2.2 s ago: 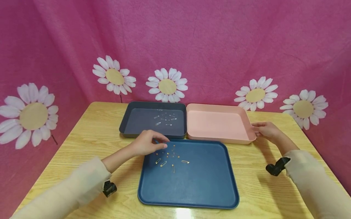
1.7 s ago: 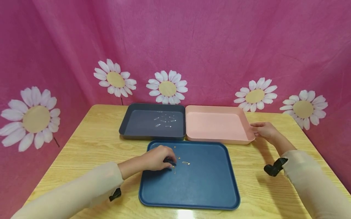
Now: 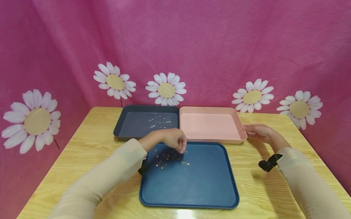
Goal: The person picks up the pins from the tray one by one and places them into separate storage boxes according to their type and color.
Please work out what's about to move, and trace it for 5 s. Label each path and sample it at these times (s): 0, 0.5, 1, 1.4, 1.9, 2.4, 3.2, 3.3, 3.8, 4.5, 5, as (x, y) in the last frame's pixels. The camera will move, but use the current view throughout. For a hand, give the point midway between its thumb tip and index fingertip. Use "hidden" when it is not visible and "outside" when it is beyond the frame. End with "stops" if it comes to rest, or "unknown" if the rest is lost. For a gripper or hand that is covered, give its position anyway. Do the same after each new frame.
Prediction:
gold safety pin: (185, 151) (193, 131) (202, 119) (202, 116) (202, 117) stops
gold safety pin: (185, 164) (185, 164) (185, 164) (185, 164) (185, 164) (185, 164) (186, 164) (186, 164) (186, 166) (188, 158) (194, 144)
left hand: (184, 150) (193, 131) (202, 119) (201, 114) (205, 117) (198, 135) (187, 160) (187, 161) (185, 163) (187, 156) (192, 143)

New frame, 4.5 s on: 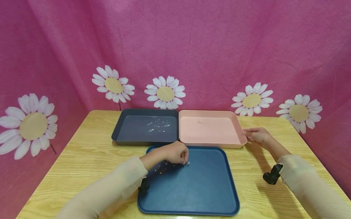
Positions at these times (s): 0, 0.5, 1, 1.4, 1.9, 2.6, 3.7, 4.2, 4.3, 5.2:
gold safety pin: (187, 162) (194, 149) (198, 133) (200, 123) (196, 122) stops
gold safety pin: (157, 168) (157, 168) (157, 168) (157, 168) (157, 168) (157, 168) (158, 168) (158, 169) (160, 169) (184, 144)
left hand: (186, 161) (191, 147) (196, 134) (198, 123) (194, 117) (186, 126) (160, 165) (159, 167) (160, 166) (184, 144)

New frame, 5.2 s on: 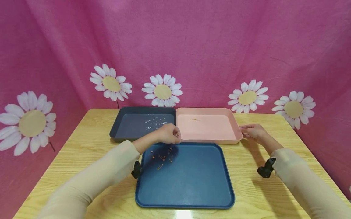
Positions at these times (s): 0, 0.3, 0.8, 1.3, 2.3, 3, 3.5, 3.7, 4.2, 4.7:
gold safety pin: (181, 141) (187, 130) (193, 122) (194, 122) stops
gold safety pin: (160, 167) (160, 167) (160, 167) (160, 167) (160, 167) (160, 167) (161, 167) (162, 168) (166, 165) (179, 148)
left hand: (181, 140) (188, 130) (193, 119) (197, 118) (183, 136) (164, 159) (163, 165) (163, 165) (168, 161) (178, 148)

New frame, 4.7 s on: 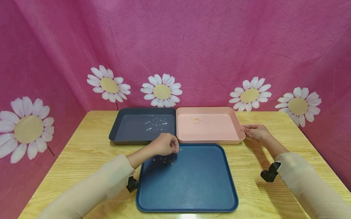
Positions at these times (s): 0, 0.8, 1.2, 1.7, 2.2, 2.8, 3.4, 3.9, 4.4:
gold safety pin: (179, 150) (197, 123) (206, 120) (207, 124) stops
small gold safety pin: (165, 161) (165, 161) (165, 161) (165, 161) (165, 161) (165, 161) (164, 161) (167, 165) (178, 156)
left hand: (179, 149) (195, 123) (206, 117) (199, 119) (184, 130) (168, 154) (164, 159) (167, 160) (179, 155)

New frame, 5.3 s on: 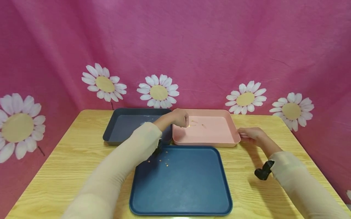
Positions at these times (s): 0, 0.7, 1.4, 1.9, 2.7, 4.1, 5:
small gold safety pin: (148, 161) (148, 161) (148, 161) (148, 161) (148, 161) (174, 155) (190, 126)
left hand: (187, 126) (184, 121) (167, 139) (156, 146) (150, 158) (175, 153) (189, 123)

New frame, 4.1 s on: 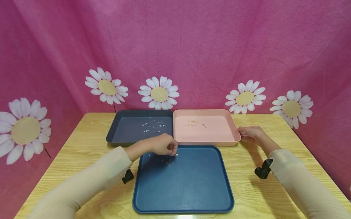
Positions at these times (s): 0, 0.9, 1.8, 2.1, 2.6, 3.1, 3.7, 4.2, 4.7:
small gold safety pin: (175, 155) (191, 126) (191, 130) stops
small gold safety pin: (150, 155) (150, 155) (150, 155) (150, 155) (151, 154) (158, 159) (164, 168) (168, 165) (177, 149)
left hand: (176, 152) (190, 123) (173, 134) (165, 146) (154, 151) (160, 156) (166, 166) (168, 164) (178, 147)

